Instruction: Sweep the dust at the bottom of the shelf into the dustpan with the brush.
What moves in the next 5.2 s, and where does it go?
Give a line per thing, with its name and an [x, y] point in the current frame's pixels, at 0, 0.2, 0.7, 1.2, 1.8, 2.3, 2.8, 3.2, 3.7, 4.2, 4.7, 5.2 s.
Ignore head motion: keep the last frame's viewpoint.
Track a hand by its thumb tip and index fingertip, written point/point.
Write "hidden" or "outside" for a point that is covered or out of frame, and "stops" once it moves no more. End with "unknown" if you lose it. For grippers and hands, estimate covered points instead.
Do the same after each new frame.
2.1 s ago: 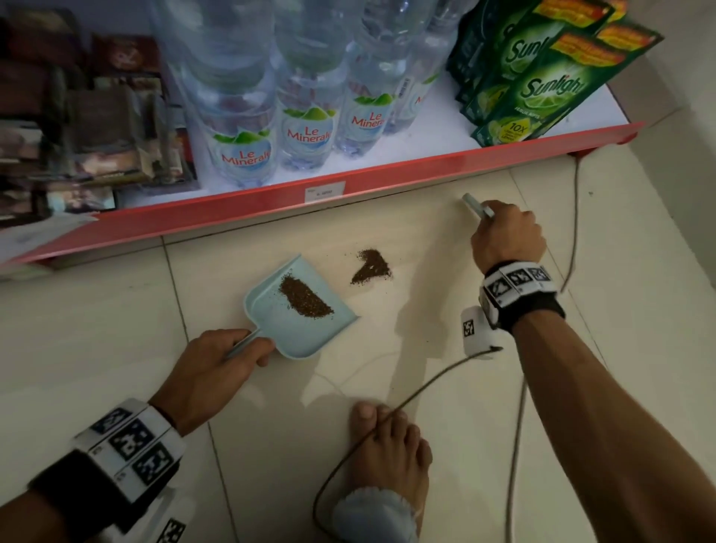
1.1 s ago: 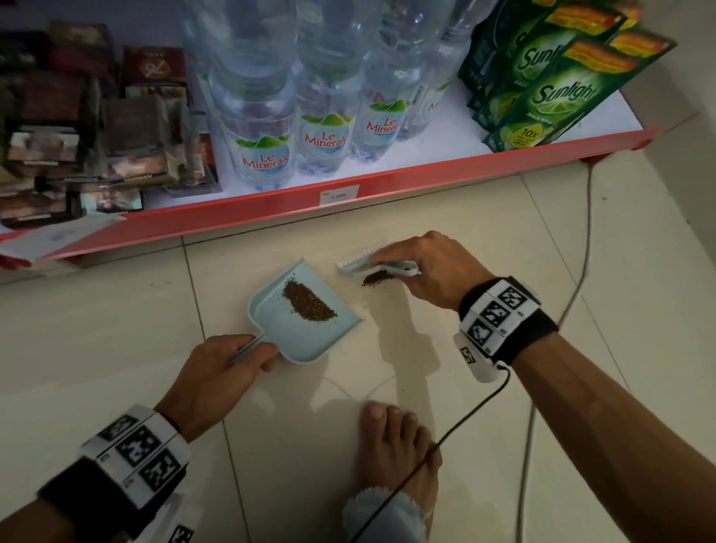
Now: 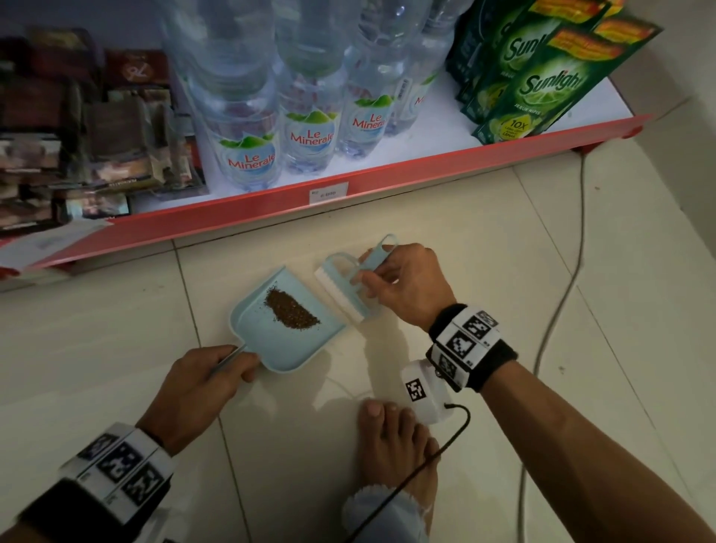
light blue dustpan: [284, 322] [281, 323] [298, 322] [311, 313] [331, 301] [353, 292] [357, 291] [357, 293] [357, 293] [345, 294] [304, 315] [303, 320]
light blue hand brush: [351, 281] [396, 259] [388, 259] [447, 192] [420, 240] [400, 252] [413, 245] [411, 239] [404, 242] [408, 223] [371, 279] [363, 217]
left hand: [253, 352]/[247, 383] [251, 354]/[243, 385] [268, 351]/[258, 380] [282, 340]/[275, 367] [305, 322]/[293, 346] [339, 310]/[323, 333] [342, 308]/[328, 327] [343, 311]/[327, 329] [343, 314]/[327, 333] [331, 313]/[320, 338] [284, 336]/[272, 361] [282, 341]/[268, 365]
right hand: [366, 271]/[366, 266] [411, 252]/[409, 249] [403, 247]/[401, 246] [457, 192]/[465, 201] [431, 244]/[422, 230] [410, 264]/[405, 259] [418, 246]/[414, 244] [422, 240]/[418, 238] [416, 244]/[414, 240] [418, 221]/[414, 215] [398, 288]/[384, 276] [367, 227]/[353, 210]

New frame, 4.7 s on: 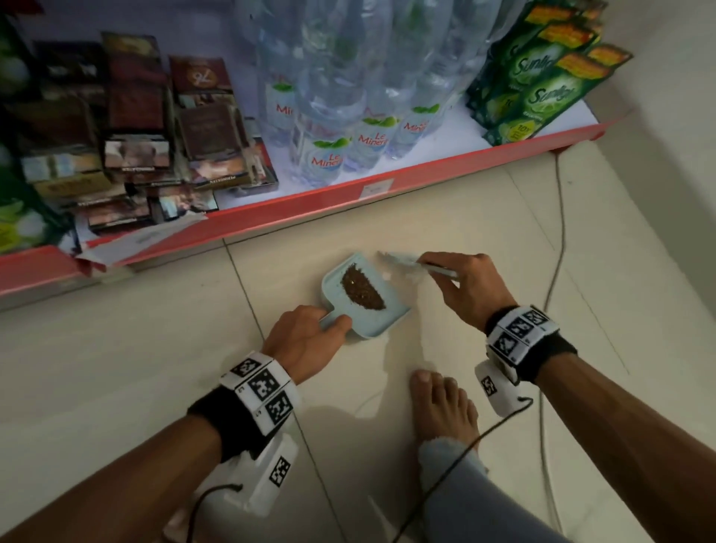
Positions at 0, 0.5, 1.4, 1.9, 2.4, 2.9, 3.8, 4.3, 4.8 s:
light blue dustpan: [362, 297] [362, 301] [362, 309] [373, 306] [379, 291] [383, 287] [374, 292] [369, 296] [366, 299]
light blue hand brush: [412, 263] [397, 210] [414, 256] [428, 260] [436, 258] [438, 250] [424, 252] stops
left hand: [349, 316]/[334, 341] [347, 320]/[331, 345] [346, 332]/[328, 357] [358, 329]/[342, 353] [367, 309]/[350, 325] [369, 307]/[356, 319] [359, 314]/[348, 325] [353, 318]/[345, 328] [348, 321]/[338, 330]
right hand: [437, 269]/[423, 260] [402, 219]/[386, 204] [448, 267]/[420, 261] [446, 272]/[428, 264] [448, 262]/[441, 270] [451, 251]/[443, 255] [439, 245]/[428, 246] [439, 251]/[430, 248] [434, 251]/[430, 259]

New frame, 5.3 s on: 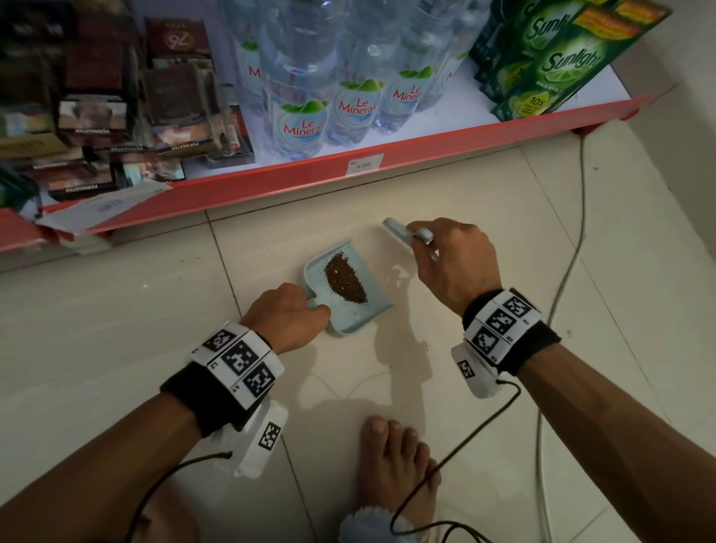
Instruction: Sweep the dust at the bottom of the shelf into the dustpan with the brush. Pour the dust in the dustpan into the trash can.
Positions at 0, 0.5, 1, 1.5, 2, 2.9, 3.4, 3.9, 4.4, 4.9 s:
light blue dustpan: [346, 288] [342, 289] [342, 288] [320, 285] [82, 320] hidden hidden hidden hidden hidden
light blue hand brush: [406, 235] [402, 240] [399, 233] [355, 257] [63, 281] hidden hidden hidden hidden hidden
left hand: [325, 310]/[316, 322] [321, 311]/[312, 321] [321, 311]/[309, 321] [296, 313]/[288, 334] [55, 380]/[60, 423] unknown
right hand: [417, 234]/[410, 239] [411, 243]/[403, 245] [410, 239]/[401, 240] [366, 254]/[355, 250] [63, 237]/[130, 266] unknown

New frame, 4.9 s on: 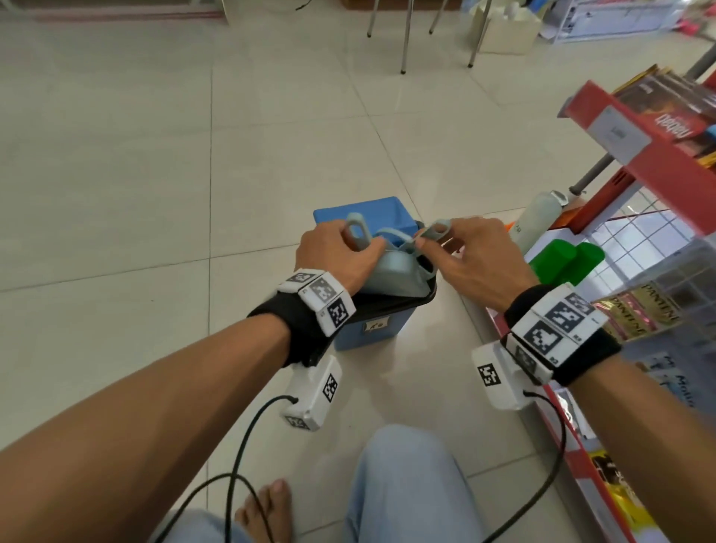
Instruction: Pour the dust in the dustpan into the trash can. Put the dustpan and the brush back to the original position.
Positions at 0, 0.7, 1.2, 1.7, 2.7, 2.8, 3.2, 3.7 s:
light blue dustpan: [389, 271] [373, 268] [378, 277] [372, 279] [263, 359] [264, 354] [268, 346] [265, 348]
light blue hand brush: [407, 242] [400, 234] [401, 238] [408, 203] [256, 345] [258, 344] [272, 341] [269, 349]
blue trash can swing lid: [364, 218] [363, 224] [361, 226] [366, 235] [399, 260] stops
left hand: [383, 238]/[361, 254] [356, 233]/[339, 254] [368, 244]/[346, 258] [345, 254]/[336, 267] [246, 315]/[247, 319] [248, 320]/[248, 331] [250, 346]/[255, 344] [239, 342]/[230, 338]
right hand: [417, 236]/[418, 244] [415, 226]/[413, 231] [418, 223]/[415, 231] [438, 190]/[429, 185] [255, 316]/[257, 316] [262, 313]/[264, 313] [279, 316]/[280, 316] [268, 308]/[283, 291]

